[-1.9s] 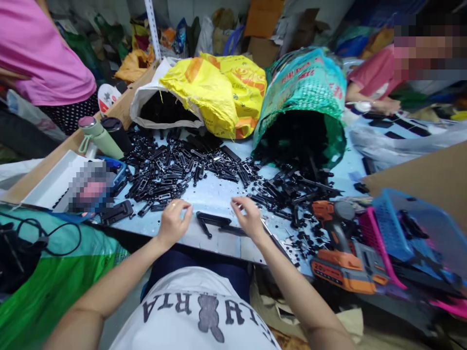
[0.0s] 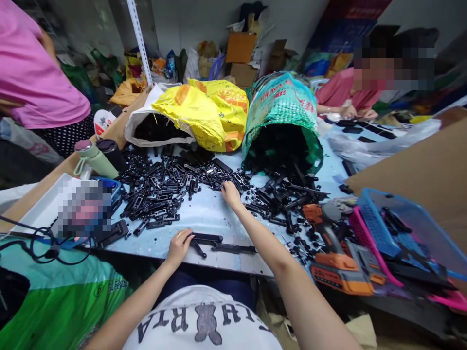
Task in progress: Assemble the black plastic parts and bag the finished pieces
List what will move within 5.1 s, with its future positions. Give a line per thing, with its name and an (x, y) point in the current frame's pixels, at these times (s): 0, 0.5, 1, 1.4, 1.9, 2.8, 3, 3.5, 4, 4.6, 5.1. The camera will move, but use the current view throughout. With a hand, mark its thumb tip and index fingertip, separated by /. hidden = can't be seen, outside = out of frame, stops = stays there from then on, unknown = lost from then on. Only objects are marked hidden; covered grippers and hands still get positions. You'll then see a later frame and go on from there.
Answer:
black plastic bar with hinged arm: (206, 238) (205, 238) (205, 239) (205, 239) (211, 239) (217, 256) (212, 241) (210, 239) (213, 238) (211, 229) (209, 231)
long forked black plastic strip: (234, 249) (234, 249) (234, 249) (234, 249) (224, 247) (236, 258) (230, 239) (230, 237) (224, 239) (232, 231) (225, 234)
left hand: (192, 236)/(195, 232) (189, 239)/(192, 232) (189, 239)/(191, 233) (189, 239)/(191, 233) (204, 249)/(207, 236) (215, 241)/(210, 255) (211, 227)/(203, 234) (211, 232)/(198, 239) (210, 230)/(199, 235) (208, 219)/(198, 224) (208, 225)/(198, 227)
right hand: (223, 188)/(222, 186) (225, 179)/(225, 177) (224, 179)/(223, 178) (224, 208)/(223, 207) (224, 245)/(229, 231) (245, 250)/(241, 262) (235, 239)/(241, 244) (231, 246)/(241, 246) (216, 247)/(217, 233) (215, 237)/(216, 223) (220, 244)/(229, 232)

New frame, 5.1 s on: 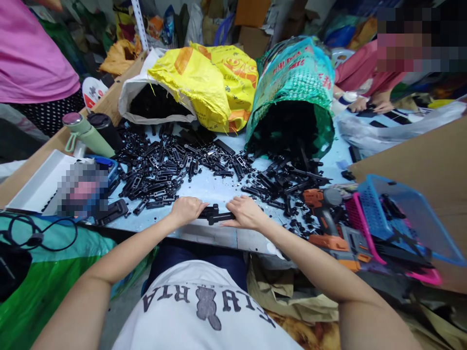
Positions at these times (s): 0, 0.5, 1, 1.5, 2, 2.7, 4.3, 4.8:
black plastic bar with hinged arm: (209, 212) (227, 260) (217, 189) (208, 186) stops
long forked black plastic strip: (227, 217) (238, 268) hidden hidden hidden hidden hidden hidden
flat black plastic bar: hidden (226, 143) (223, 145) (213, 142) (213, 226) (218, 210) (210, 219) (207, 222)
short black plastic hinge arm: hidden hidden hidden hidden (179, 187) (200, 213) (201, 206) (197, 222)
left hand: (208, 206)/(197, 209) (210, 255)/(224, 249) (217, 195)/(216, 181) (156, 157)/(148, 159) (180, 191)/(181, 185) (199, 215)/(203, 208) (201, 203)/(206, 199) unknown
right hand: (220, 225)/(228, 213) (243, 249)/(221, 239) (227, 150)/(227, 147) (215, 148)/(217, 144) (224, 226)/(213, 216) (218, 209)/(217, 197) (207, 210)/(205, 199) (149, 274)/(127, 262)

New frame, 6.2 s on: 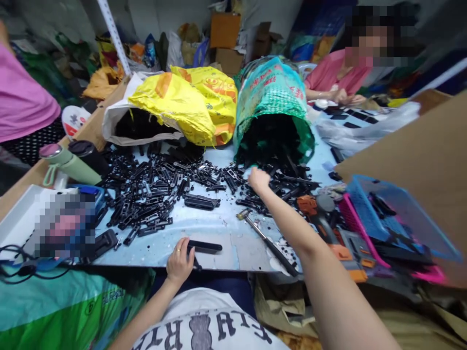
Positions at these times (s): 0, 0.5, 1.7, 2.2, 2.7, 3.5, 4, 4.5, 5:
flat black plastic bar: (205, 246) (207, 247) (198, 243) (213, 240) (213, 240) (214, 241) (215, 241) (213, 239) (204, 248)
short black plastic hinge arm: (196, 263) hidden hidden (206, 252) (206, 252) (205, 253) (205, 253) (205, 250) hidden
long forked black plastic strip: hidden hidden (223, 251) (239, 250) (237, 256) stops
left hand: (192, 249)/(190, 238) (208, 251)/(210, 239) (212, 250)/(210, 237) (208, 189)/(206, 185) (192, 192)/(194, 191) (197, 237)/(198, 238) (200, 240)/(204, 235) unknown

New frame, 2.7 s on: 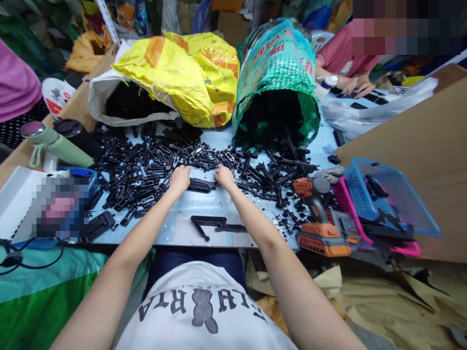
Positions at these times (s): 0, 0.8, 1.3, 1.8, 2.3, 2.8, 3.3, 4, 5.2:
flat black plastic bar: (209, 220) (209, 222) (210, 221) (208, 220) (199, 228) (196, 217) (197, 211) (198, 219) (189, 222)
left hand: (187, 175)/(190, 173) (192, 218)/(193, 219) (195, 220)/(199, 216) unknown
right hand: (216, 174)/(216, 170) (226, 219)/(223, 217) (227, 219)/(224, 218) (220, 222)/(217, 218) (201, 225)/(189, 218) (200, 217)/(188, 205) (204, 215)/(192, 199) (202, 217)/(190, 211) (194, 222)/(180, 214)

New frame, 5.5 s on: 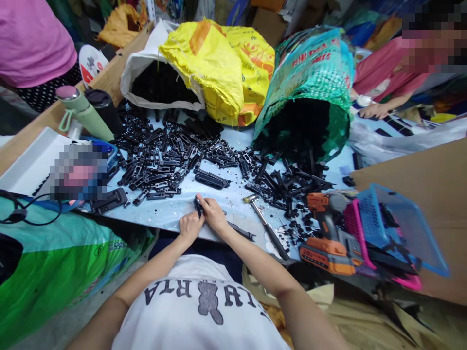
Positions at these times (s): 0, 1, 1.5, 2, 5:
flat black plastic bar: (198, 206) (216, 211) (215, 233) (239, 260) hidden
long forked black plastic strip: (239, 230) (230, 227) (245, 245) (306, 293) hidden
left hand: (200, 214)/(194, 218) (208, 214)/(214, 208) (219, 223)/(211, 229) (232, 269)/(244, 237) (275, 263)/(277, 251)
right hand: (206, 209)/(196, 196) (227, 230)/(234, 218) (241, 246)/(243, 239) (230, 213)/(229, 205) (367, 345)/(370, 347)

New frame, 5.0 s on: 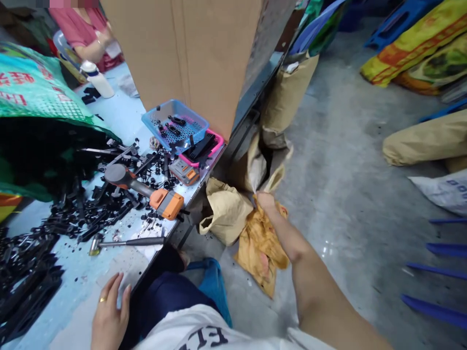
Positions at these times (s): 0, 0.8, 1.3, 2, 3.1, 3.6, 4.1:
flat black plastic bar: hidden hidden hidden hidden (78, 295) (46, 318) (74, 309)
brown sack with white lining: (267, 163) (254, 167) stops
small tan sack: (225, 211) (223, 217) (215, 223) hidden (177, 261) (177, 261) (186, 262)
left hand: (128, 288)/(125, 273) (109, 311)/(106, 295) (65, 347)/(62, 331) outside outside outside outside
right hand: (256, 192)/(258, 189) (227, 209)/(232, 209) (215, 218)/(221, 209) outside (77, 305)/(72, 293) (36, 340)/(25, 332) (176, 222)/(183, 207)

